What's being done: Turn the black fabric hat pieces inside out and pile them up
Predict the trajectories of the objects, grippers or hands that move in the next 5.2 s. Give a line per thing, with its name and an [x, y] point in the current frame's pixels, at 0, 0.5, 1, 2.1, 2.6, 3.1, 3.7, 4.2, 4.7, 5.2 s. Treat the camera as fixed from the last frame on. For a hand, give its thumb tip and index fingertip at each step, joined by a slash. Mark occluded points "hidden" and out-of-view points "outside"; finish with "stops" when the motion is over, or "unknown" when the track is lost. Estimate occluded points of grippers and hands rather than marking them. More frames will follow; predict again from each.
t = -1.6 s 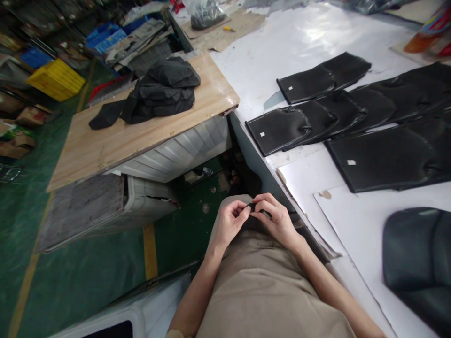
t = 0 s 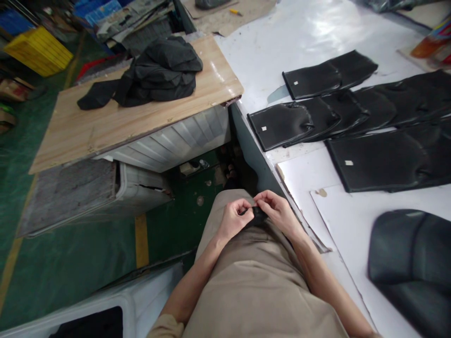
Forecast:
black fabric hat piece: [257, 215] [255, 216] [254, 216] [252, 214] [244, 214] [237, 213] [242, 213] stops
left hand: [252, 209]/[251, 214] [252, 209]/[252, 214] [251, 209]/[250, 213] [252, 211]/[245, 218] [241, 203]/[233, 215] [229, 201]/[223, 213] [238, 206]/[232, 217] [242, 207]/[236, 217] [247, 212]/[238, 217] [242, 210]/[234, 219]
right hand: [258, 202]/[256, 202] [257, 212]/[258, 214] [259, 213]/[258, 213] [257, 207]/[259, 210] [254, 209]/[258, 210] [249, 210]/[252, 211] [243, 213]/[249, 214] [243, 215]/[247, 214] [245, 208]/[249, 211] [245, 212]/[249, 214]

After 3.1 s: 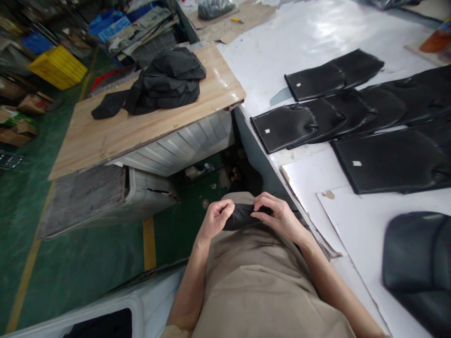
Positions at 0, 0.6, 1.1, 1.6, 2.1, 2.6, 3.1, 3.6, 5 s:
left hand: [234, 204]/[228, 217] [243, 209]/[237, 220] [246, 210]/[240, 220] [251, 215]/[243, 221] [247, 213]/[239, 222] [239, 207]/[233, 218] [227, 202]/[222, 213] [233, 202]/[229, 214] [222, 200]/[219, 207]
right hand: [254, 214]/[257, 215] [248, 216]/[254, 218] [247, 218]/[252, 217] [250, 211]/[253, 215] [250, 216]/[254, 217] [250, 213]/[258, 216] [254, 215]/[256, 214] [246, 204]/[252, 209] [263, 198]/[267, 201]

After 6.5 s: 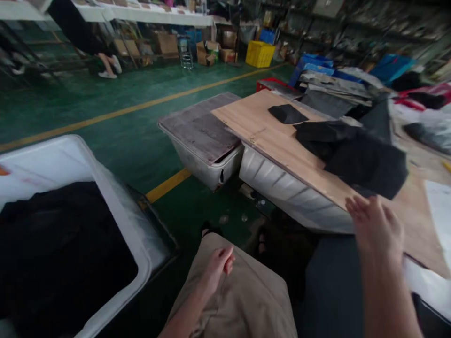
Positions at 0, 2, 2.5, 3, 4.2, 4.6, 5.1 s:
white plastic bottle: [247, 191] [243, 190] [235, 196] [226, 204] [232, 204] stops
dark plastic cup: hidden hidden hidden hidden [250, 223] [240, 217] [230, 216]
right hand: [375, 200]/[358, 198] [243, 189]/[244, 188] [237, 202]/[242, 194] [230, 216]/[233, 205] [252, 223]/[255, 226] [246, 221]/[245, 225] [243, 221]/[244, 222]

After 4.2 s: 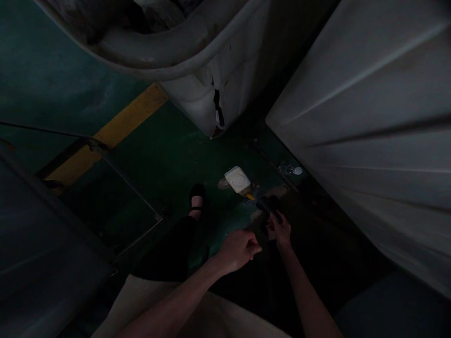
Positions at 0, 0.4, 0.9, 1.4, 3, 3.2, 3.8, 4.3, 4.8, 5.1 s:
dark plastic cup: [266, 207] [251, 217] [230, 212] [226, 209] [229, 209] stops
yellow-handled brush: [249, 196] [249, 196] [249, 196] [249, 200] [252, 200] [252, 201] [251, 203] [255, 205] stops
left hand: [260, 248]/[256, 254] [262, 231]/[255, 236] [244, 217]/[236, 218] [241, 214]/[233, 217] [244, 215]/[236, 217] stops
right hand: [272, 212]/[275, 210] [261, 233]/[259, 229] [255, 208]/[257, 206] [248, 201]/[251, 201] [251, 207]/[251, 209] [252, 208]/[251, 209] [252, 209]/[247, 211] [255, 213]/[251, 215] [261, 214]/[258, 212] [261, 214]/[257, 212]

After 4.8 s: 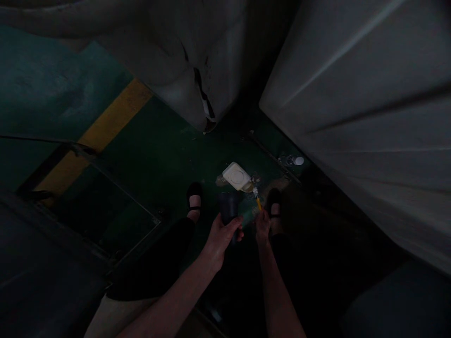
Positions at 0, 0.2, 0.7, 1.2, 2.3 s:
dark plastic cup: [229, 209] [230, 209] [230, 209] [230, 211] [204, 197]
yellow-handled brush: [258, 201] [257, 201] [254, 202] [247, 201] [218, 201]
left hand: [245, 216]/[237, 217] [245, 216]/[237, 218] [244, 216]/[238, 218] [246, 222]/[238, 219] [224, 206]/[215, 201]

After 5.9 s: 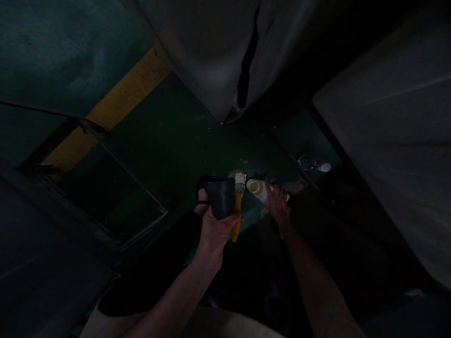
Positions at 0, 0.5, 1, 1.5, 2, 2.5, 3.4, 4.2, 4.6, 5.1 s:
white plastic bottle: [262, 192] [258, 195] [258, 198] [257, 197] [256, 199] [260, 202] [258, 203] [256, 203] stops
right hand: [267, 204]/[267, 184] [259, 207]/[270, 188] [258, 209]/[273, 191] [257, 210]/[272, 192] [257, 216]/[273, 196] [262, 220]/[276, 198] [260, 220]/[272, 198] [258, 219]/[269, 198] stops

